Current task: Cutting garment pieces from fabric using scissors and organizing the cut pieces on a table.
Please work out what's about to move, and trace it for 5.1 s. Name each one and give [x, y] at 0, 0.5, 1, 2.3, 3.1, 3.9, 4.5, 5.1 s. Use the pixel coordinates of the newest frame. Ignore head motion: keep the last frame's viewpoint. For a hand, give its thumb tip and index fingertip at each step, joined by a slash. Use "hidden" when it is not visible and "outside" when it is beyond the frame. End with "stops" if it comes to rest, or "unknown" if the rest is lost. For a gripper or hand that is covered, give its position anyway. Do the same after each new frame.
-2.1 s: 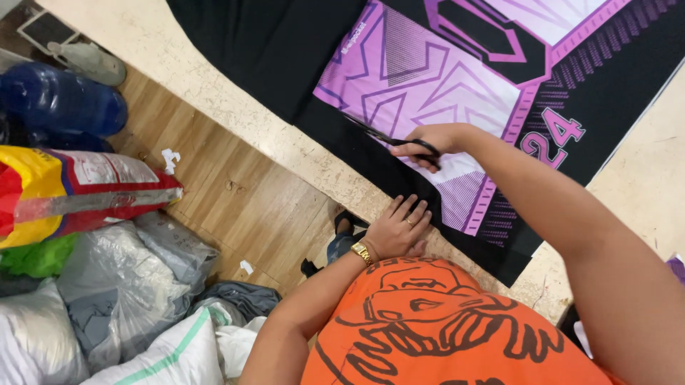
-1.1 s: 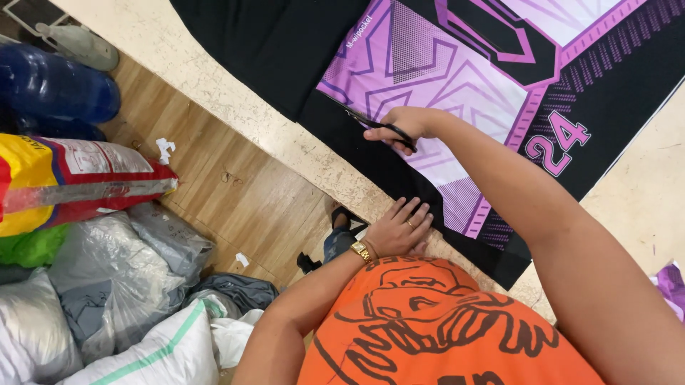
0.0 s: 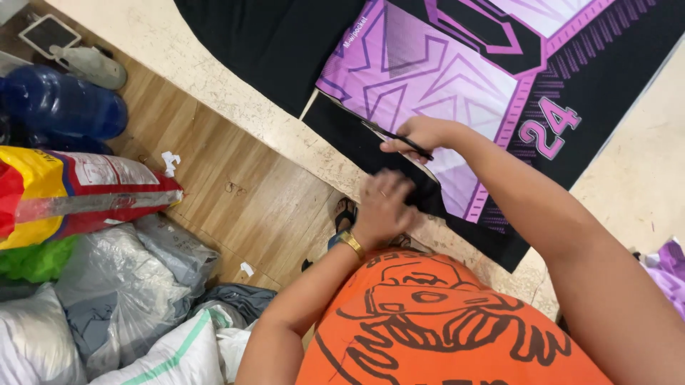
black tailor scissors: [392, 136] [513, 207] [568, 281] [414, 219] [427, 197] [441, 197] [467, 198] [493, 205]
black fabric offcut strip: [364, 144] [360, 196] [617, 345] stops
left hand: [417, 210]/[412, 183] [404, 236]/[401, 216] [539, 275]/[546, 259] [475, 195]/[508, 188] stops
right hand: [380, 149]/[404, 154] [504, 239]/[513, 243] [541, 303]/[546, 315] [385, 234]/[369, 231] [405, 193]/[389, 197] [428, 190]/[417, 189] [457, 197]/[430, 194] [487, 206]/[454, 200]

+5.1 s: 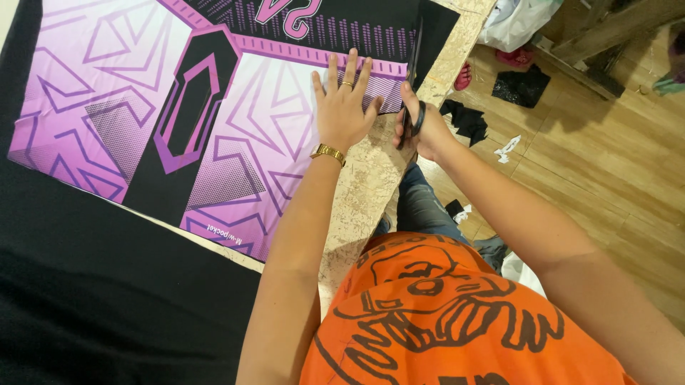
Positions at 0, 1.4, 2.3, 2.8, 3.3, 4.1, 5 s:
black tailor scissors: [412, 81] [461, 29] outside outside stops
purple and black printed shorts panel: [209, 91] [209, 91] [209, 91] [215, 76] [229, 77] [235, 54] [244, 68]
left hand: [384, 96]/[369, 58] [383, 92]/[362, 53] [354, 163]/[323, 158] [375, 126]/[340, 123] [318, 248]/[307, 232] [270, 201]/[262, 192] [261, 111]/[234, 125]
right hand: [404, 82]/[399, 118] [441, 65]/[452, 70] outside [378, 18]/[374, 17] outside/[400, 4] outside outside

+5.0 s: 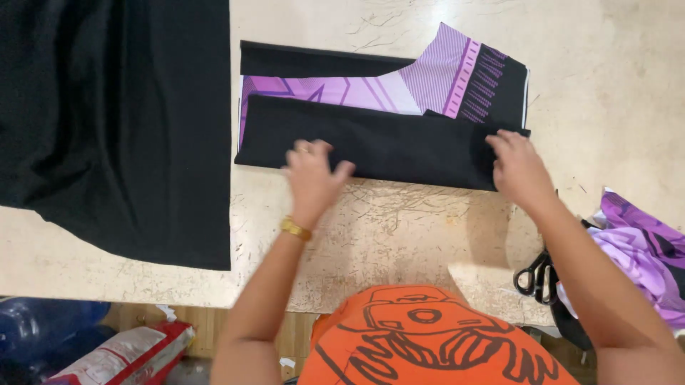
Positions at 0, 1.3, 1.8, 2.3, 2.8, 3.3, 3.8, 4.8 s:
black tailor scissors: [541, 267] [551, 247] [477, 200] [424, 178] [423, 182] [408, 176] [392, 159] [372, 118]
purple and black printed shorts panel: [385, 123] [338, 139] [343, 147] [337, 149] [338, 149] [337, 146] [336, 143] [336, 140]
left hand: [349, 168]/[328, 151] [358, 191]/[330, 162] [362, 195]/[332, 164] stops
right hand: [498, 164]/[488, 137] [527, 279]/[547, 291] [476, 236]/[479, 224] [434, 190]/[444, 197] [425, 197]/[436, 203] [401, 187]/[422, 197] [381, 166]/[403, 180] [363, 120]/[379, 145]

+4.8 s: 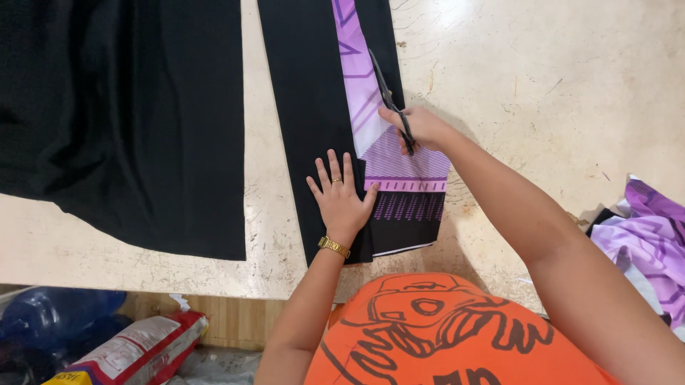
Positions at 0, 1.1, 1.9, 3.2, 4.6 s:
black tailor scissors: [391, 102] [379, 68] [369, 32] outside [526, 217]
purple and black printed shorts panel: [348, 128] [345, 121] [345, 115] [347, 111] [368, 141]
black fabric offcut strip: [385, 48] [385, 48] [385, 48] [391, 71] hidden
left hand: [378, 185]/[346, 153] [378, 183]/[346, 151] [378, 180]/[347, 150] [378, 177]/[346, 148] [368, 202]/[355, 155]
right hand: [378, 106]/[394, 131] [364, 72]/[381, 97] [350, 33]/[367, 61] [366, 26]/[385, 25] [507, 253]/[531, 241]

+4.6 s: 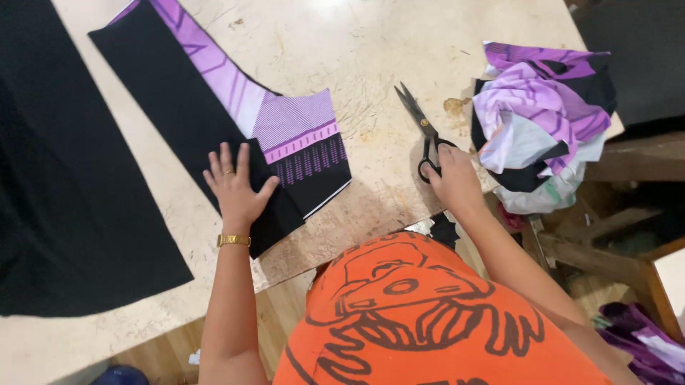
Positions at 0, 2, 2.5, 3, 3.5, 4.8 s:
purple and black printed shorts panel: [230, 123] [261, 139] [267, 151] [275, 166] stops
crumpled purple and white fabric bundle: [537, 110] hidden hidden [491, 14] [492, 0] [492, 0]
left hand: [277, 181]/[243, 144] [293, 177]/[254, 157] [308, 194]/[260, 176] [307, 195]/[260, 177] [244, 191]/[201, 183] [273, 155]/[225, 129]

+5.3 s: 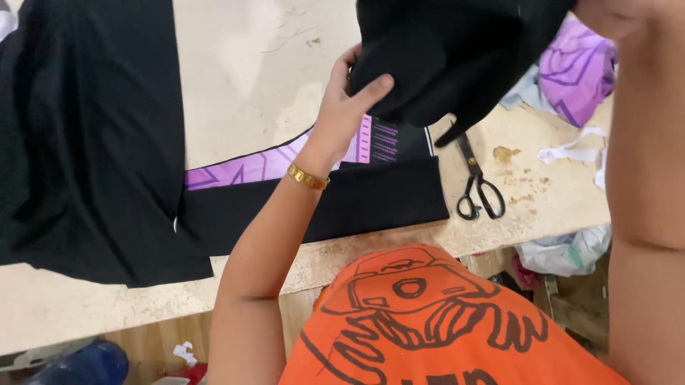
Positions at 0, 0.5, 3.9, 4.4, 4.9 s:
small black fabric piece: [449, 53] [351, 44] outside outside outside
left hand: [387, 79]/[367, 47] [287, 71]/[253, 63] [293, 60]/[290, 51] outside [330, 72]/[319, 56]

